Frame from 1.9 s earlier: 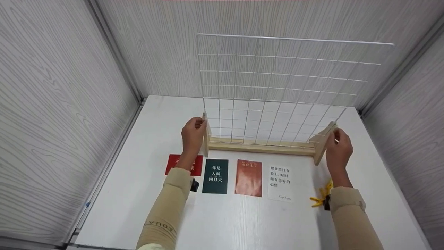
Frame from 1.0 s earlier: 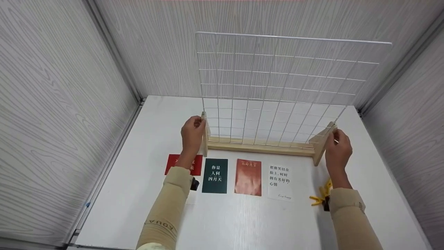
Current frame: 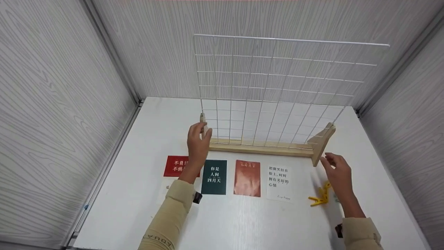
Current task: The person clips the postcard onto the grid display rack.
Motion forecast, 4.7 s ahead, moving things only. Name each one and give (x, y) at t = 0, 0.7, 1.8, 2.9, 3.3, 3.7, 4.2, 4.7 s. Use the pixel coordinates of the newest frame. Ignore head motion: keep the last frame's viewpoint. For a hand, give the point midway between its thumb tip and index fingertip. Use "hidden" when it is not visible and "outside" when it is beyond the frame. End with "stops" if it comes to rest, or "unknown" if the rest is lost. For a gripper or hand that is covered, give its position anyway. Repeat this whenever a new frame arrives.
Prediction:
yellow clothespin: (316, 201) (316, 201) (316, 201) (315, 199) (315, 200) (315, 199) (314, 196) (312, 191)
left hand: (207, 123) (258, 145) (271, 161) stops
right hand: (320, 152) (312, 177) (307, 192) (305, 199) (306, 200) (306, 199) (306, 194) (305, 188)

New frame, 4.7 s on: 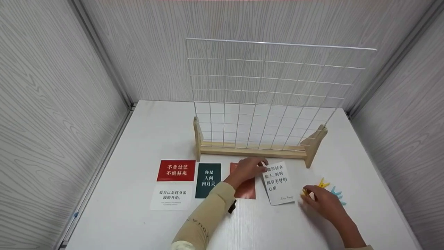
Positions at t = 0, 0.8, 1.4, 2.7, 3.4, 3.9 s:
white postcard with black text: (277, 183) (275, 182) (272, 183) (249, 160) (236, 145) (226, 129)
yellow clothespin: (306, 192) (304, 192) (303, 182) (285, 165) (279, 151) (266, 138)
left hand: (265, 164) (263, 159) (262, 160) (237, 141) (222, 126) (211, 110)
right hand: (299, 190) (298, 184) (297, 179) (281, 160) (275, 148) (261, 133)

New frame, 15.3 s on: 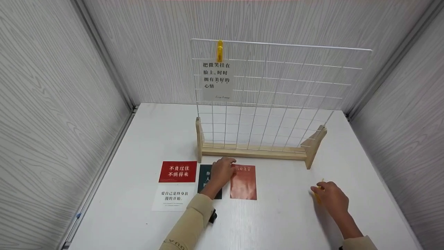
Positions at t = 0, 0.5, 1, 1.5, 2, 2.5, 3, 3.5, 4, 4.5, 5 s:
orange-red postcard: (243, 182) (243, 182) (245, 182) (245, 182) (246, 181) (245, 181) (244, 180) (245, 174) (246, 161) (249, 151) (251, 142)
yellow clothespin: (318, 197) (320, 188) (320, 187) (320, 187) (317, 186) (314, 190) (313, 185) (310, 181) (305, 175) (302, 164) (295, 151)
left hand: (234, 161) (232, 162) (233, 161) (233, 160) (233, 159) (234, 158) (232, 157) (232, 152) (233, 139) (235, 130) (236, 122)
right hand: (311, 185) (314, 185) (315, 184) (314, 182) (312, 180) (308, 178) (308, 174) (306, 173) (302, 169) (299, 158) (292, 147)

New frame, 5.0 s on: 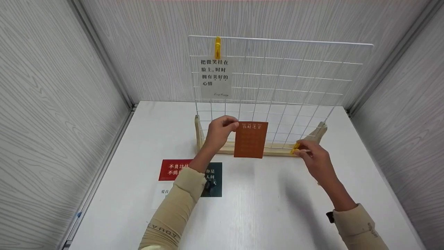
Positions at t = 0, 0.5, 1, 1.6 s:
orange-red postcard: (250, 140) (255, 126) (261, 116) (267, 100)
yellow clothespin: (295, 148) (290, 137) (286, 121) (282, 102)
left hand: (236, 119) (240, 106) (246, 94) (251, 79)
right hand: (292, 144) (287, 131) (284, 116) (281, 96)

